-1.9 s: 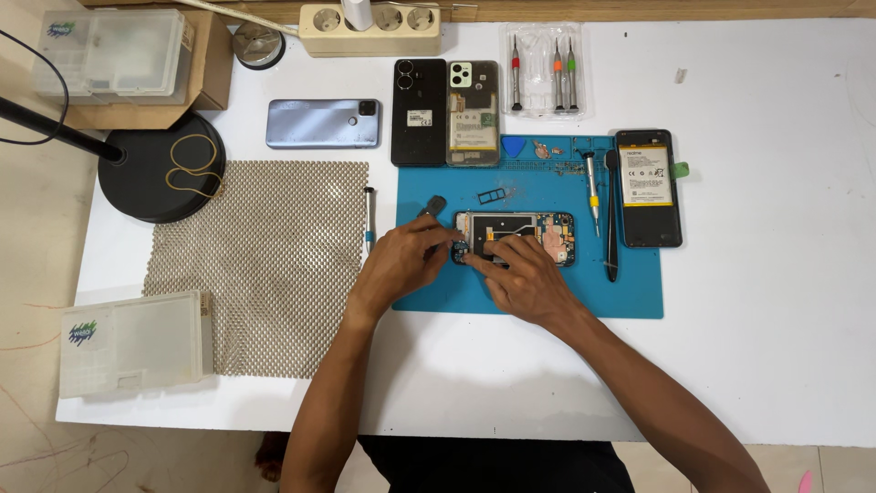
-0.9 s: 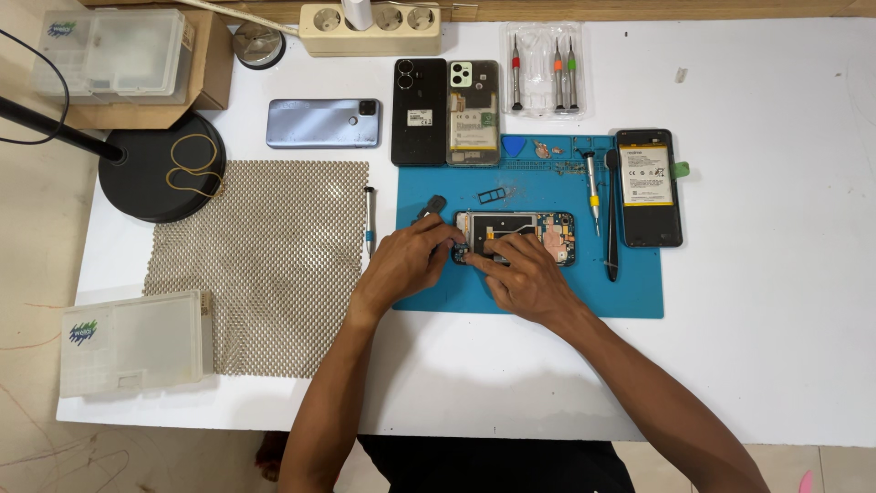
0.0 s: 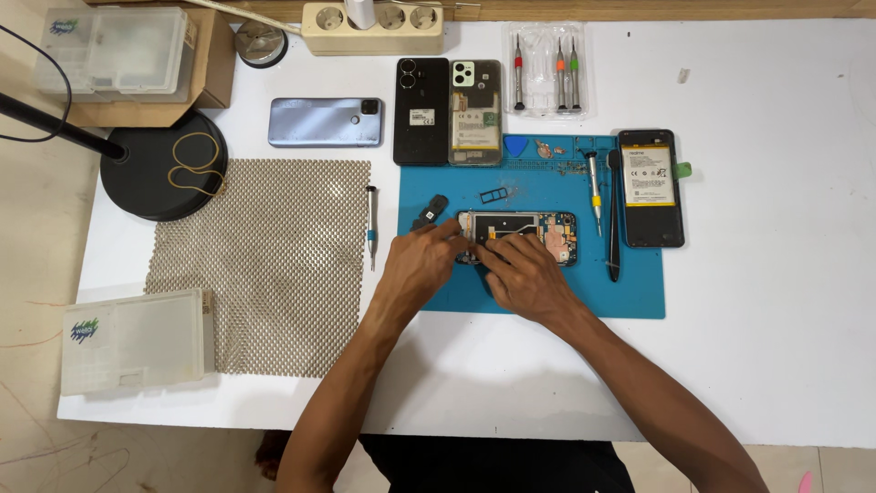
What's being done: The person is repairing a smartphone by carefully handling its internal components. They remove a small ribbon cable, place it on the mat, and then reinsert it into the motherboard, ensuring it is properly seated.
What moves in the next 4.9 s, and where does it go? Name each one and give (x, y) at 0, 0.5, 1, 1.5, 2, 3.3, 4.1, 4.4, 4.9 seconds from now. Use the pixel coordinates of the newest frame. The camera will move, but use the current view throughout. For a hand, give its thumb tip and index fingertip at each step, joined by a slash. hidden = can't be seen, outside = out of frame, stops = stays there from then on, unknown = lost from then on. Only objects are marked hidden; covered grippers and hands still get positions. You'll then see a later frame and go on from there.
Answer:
precision screwdriver with blue band: (372, 227) (372, 227) (376, 222) (361, 232) (421, 254) stops
left hand: (448, 245)/(461, 245) (443, 243)/(454, 237) (360, 237)/(380, 231) (378, 227)/(388, 211) (448, 248)/(438, 248) stops

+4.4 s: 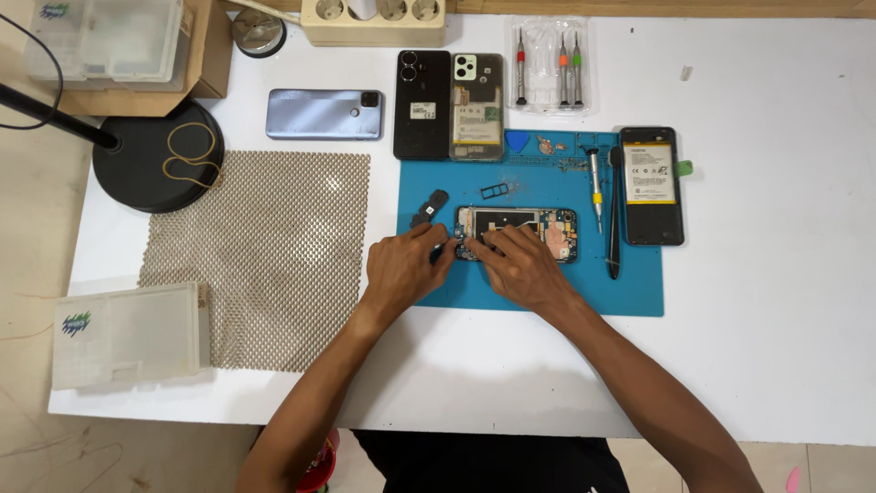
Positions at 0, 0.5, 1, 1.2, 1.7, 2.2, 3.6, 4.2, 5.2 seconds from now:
precision screwdriver with blue band: (422, 253) (421, 253) (422, 252) (422, 253) (422, 254) (405, 251) hidden hidden (385, 226)
black phone speaker cover module: (428, 211) (428, 211) (428, 211) (428, 211) (428, 211) (428, 211) (460, 205) (464, 228) (464, 234)
left hand: (452, 243)/(438, 250) (451, 244)/(438, 245) (453, 245)/(439, 248) (450, 246)/(433, 254) (452, 247)/(438, 251) (435, 236)/(428, 241) (452, 205)/(454, 195) (459, 236)/(461, 201) (459, 240)/(457, 208)
right hand: (486, 256)/(469, 240) (488, 257)/(469, 242) (488, 259)/(469, 243) (490, 259)/(471, 243) (493, 260)/(475, 241) (494, 259)/(475, 240) (487, 261)/(469, 242) (485, 256)/(477, 242) (475, 270)/(481, 248)

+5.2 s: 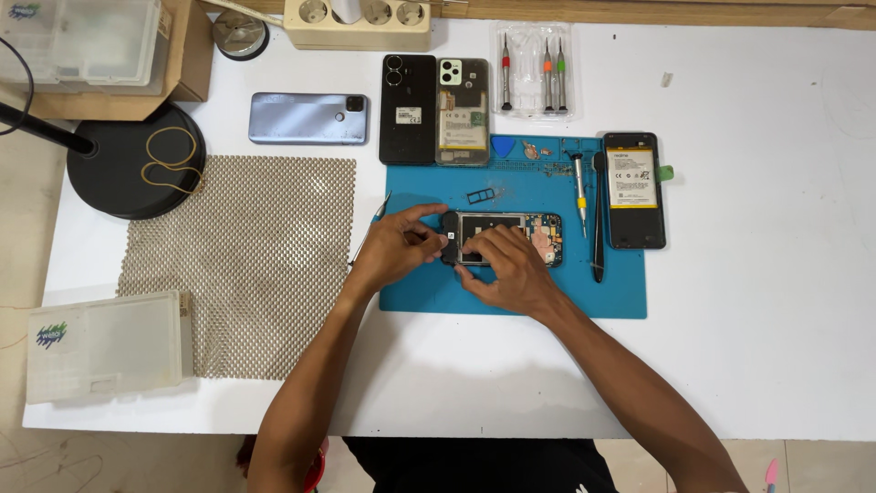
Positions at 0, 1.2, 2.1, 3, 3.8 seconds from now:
left hand: (445, 243)/(443, 211) (445, 238)/(448, 216) (446, 248)/(450, 216) (443, 266)/(446, 216) (378, 247)/(353, 228)

